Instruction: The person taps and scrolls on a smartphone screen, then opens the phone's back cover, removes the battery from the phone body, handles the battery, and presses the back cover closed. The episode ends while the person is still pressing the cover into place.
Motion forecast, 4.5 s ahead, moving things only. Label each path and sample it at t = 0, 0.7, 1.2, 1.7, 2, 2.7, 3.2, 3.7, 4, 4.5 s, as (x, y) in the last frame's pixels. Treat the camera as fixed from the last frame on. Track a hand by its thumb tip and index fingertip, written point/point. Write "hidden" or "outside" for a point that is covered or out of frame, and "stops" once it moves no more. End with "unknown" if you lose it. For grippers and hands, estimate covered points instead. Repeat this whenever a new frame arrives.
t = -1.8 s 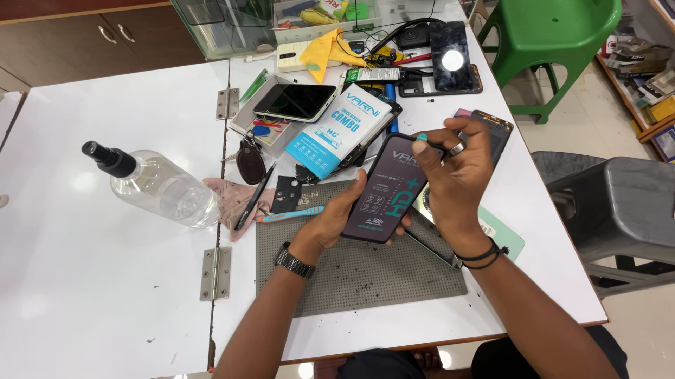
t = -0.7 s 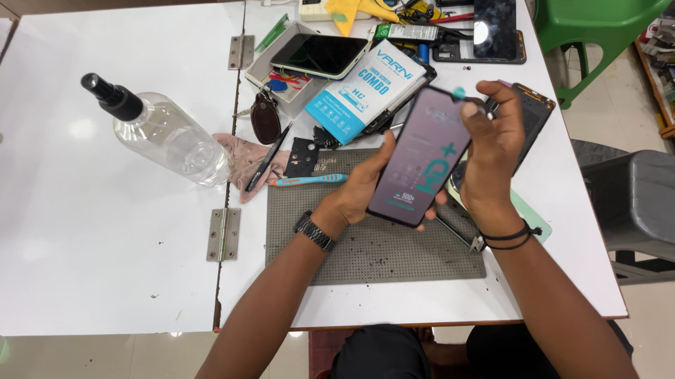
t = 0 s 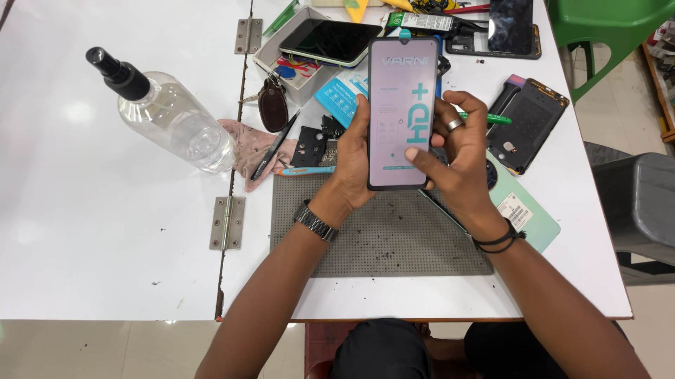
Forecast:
smartphone with VARNI HD+ screen film: (402, 114) (398, 108) (399, 107) (401, 107) (402, 108) (397, 111) (403, 115) (420, 136) (424, 140) (425, 142)
left hand: (357, 96)/(424, 102) (340, 95)/(422, 100) (353, 90)/(421, 98) (358, 92)/(419, 101) (357, 93)/(422, 101) (353, 93)/(418, 102) (364, 100)/(421, 113) (399, 115)/(429, 146) (402, 120)/(429, 157) (403, 124)/(430, 156)
right hand: (411, 152)/(448, 98) (383, 186)/(420, 119) (384, 187)/(416, 127) (381, 184)/(415, 130) (380, 183)/(414, 126) (378, 183)/(413, 124) (388, 168)/(447, 103) (475, 102)/(489, 65) (471, 101)/(473, 73) (473, 100)/(477, 94)

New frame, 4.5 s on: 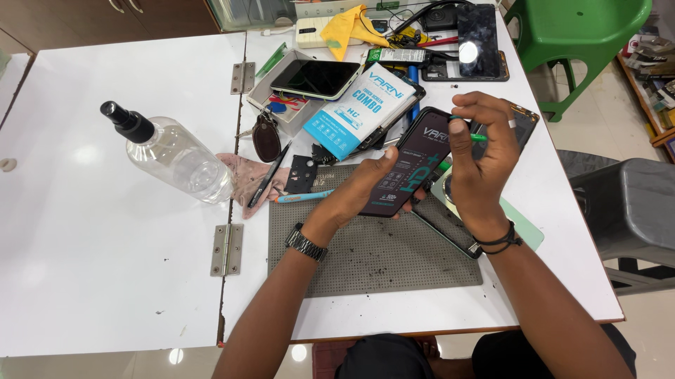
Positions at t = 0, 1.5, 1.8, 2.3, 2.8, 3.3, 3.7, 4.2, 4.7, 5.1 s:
smartphone with VARNI HD+ screen film: (412, 162) (403, 156) (402, 156) (401, 155) (396, 153) (393, 149) (395, 153) (396, 152) (388, 147) (392, 151)
left hand: (390, 147)/(420, 175) (377, 139)/(419, 163) (375, 137)/(417, 159) (374, 136)/(417, 158) (367, 133)/(412, 152) (358, 130)/(413, 147) (358, 133)/(414, 153) (366, 138)/(417, 152) (358, 133)/(409, 149) (360, 136)/(392, 143)
right hand: (451, 121)/(455, 115) (427, 133)/(436, 111) (422, 136)/(429, 113) (420, 137)/(427, 119) (410, 146)/(416, 135) (418, 142)/(454, 114) (421, 135)/(458, 107) (421, 136)/(450, 112) (402, 147)/(404, 140) (405, 152)/(415, 149)

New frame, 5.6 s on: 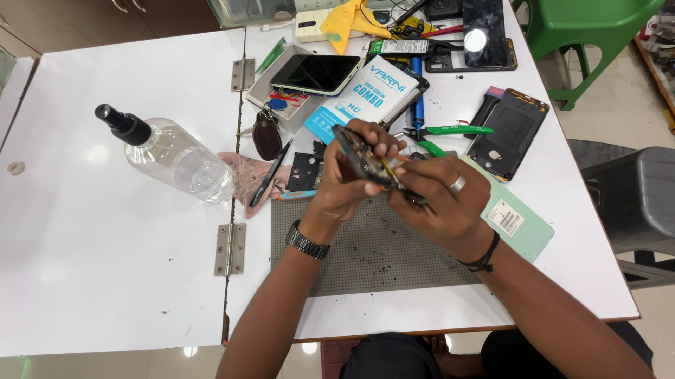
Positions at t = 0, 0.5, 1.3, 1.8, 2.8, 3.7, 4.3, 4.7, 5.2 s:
smartphone with VARNI HD+ screen film: (374, 163) (355, 184) (363, 174) (372, 169) (379, 155) (374, 159) (368, 158) (374, 162) (375, 163)
left hand: (380, 191)/(371, 140) (361, 224)/(364, 164) (366, 166)/(352, 146) (383, 153)/(373, 138) (331, 106)/(376, 109) (326, 111)/(396, 110) (318, 112)/(389, 106) (327, 112)/(393, 110) (328, 114)/(394, 111)
right hand: (389, 185)/(404, 177) (375, 207)/(389, 193) (393, 180)/(381, 167) (403, 169)/(394, 160) (414, 143)/(390, 154) (412, 152)/(387, 155) (412, 155)/(377, 155) (386, 181)/(375, 176) (402, 163)/(375, 163)

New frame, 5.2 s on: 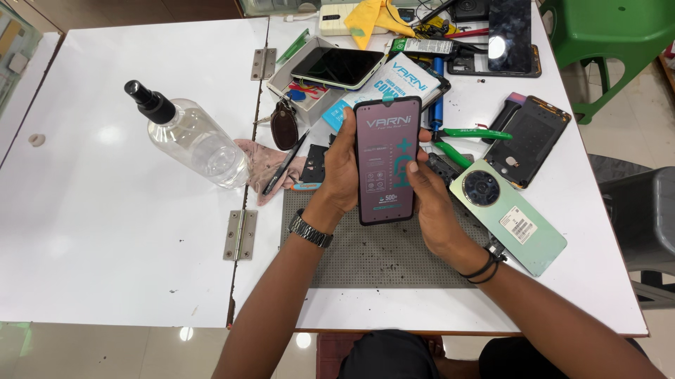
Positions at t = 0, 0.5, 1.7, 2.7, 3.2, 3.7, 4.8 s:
right hand: (414, 163)/(387, 161) (398, 171)/(383, 170) (406, 169)/(384, 163) (380, 207)/(381, 177) (376, 222)/(382, 158) (384, 215)/(382, 164) (367, 219)/(388, 161)

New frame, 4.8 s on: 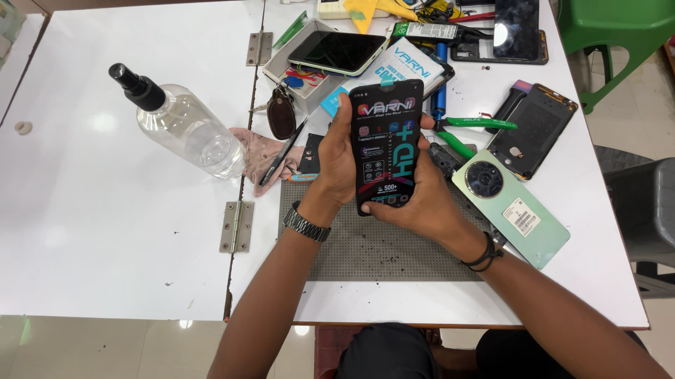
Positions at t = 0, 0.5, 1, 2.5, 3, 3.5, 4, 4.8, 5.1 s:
smartphone with VARNI HD+ screen film: (386, 147) (386, 147) (386, 148) (380, 146) (381, 146) (382, 146) (382, 146) (402, 159) (403, 160)
left hand: (341, 94)/(412, 94) (340, 95)/(411, 95) (341, 93)/(411, 100) (334, 92)/(407, 93) (335, 93)/(407, 93) (337, 95)/(408, 95) (336, 93)/(410, 93) (359, 119)/(430, 123) (356, 117)/(419, 129)
right hand: (366, 211)/(388, 151) (365, 210)/(387, 152) (366, 208)/(387, 154) (381, 215)/(387, 144) (379, 210)/(386, 145) (376, 204)/(385, 150) (375, 204)/(381, 151) (415, 147)/(404, 166) (408, 151)/(449, 140)

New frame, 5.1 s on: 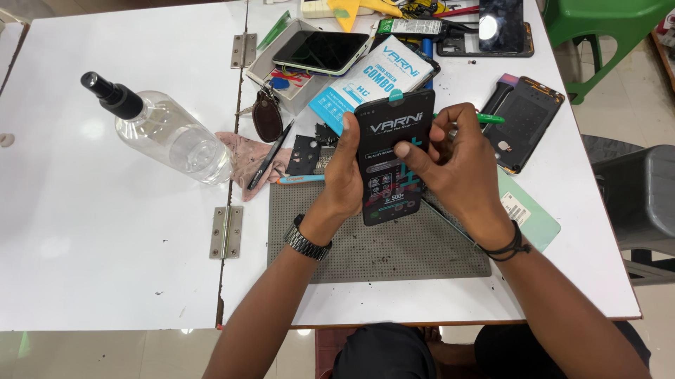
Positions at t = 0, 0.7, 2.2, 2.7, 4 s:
smartphone with VARNI HD+ screen film: (393, 158) (414, 180) (378, 151) (342, 129) (358, 134)
left hand: (344, 116)/(408, 127) (387, 132)/(435, 141) (329, 107)/(408, 104) (271, 91)/(358, 76) (288, 96)/(362, 78)
right hand: (398, 149)/(439, 136) (422, 138)/(474, 105) (406, 145)/(454, 101) (391, 171)/(427, 111) (362, 199)/(404, 128)

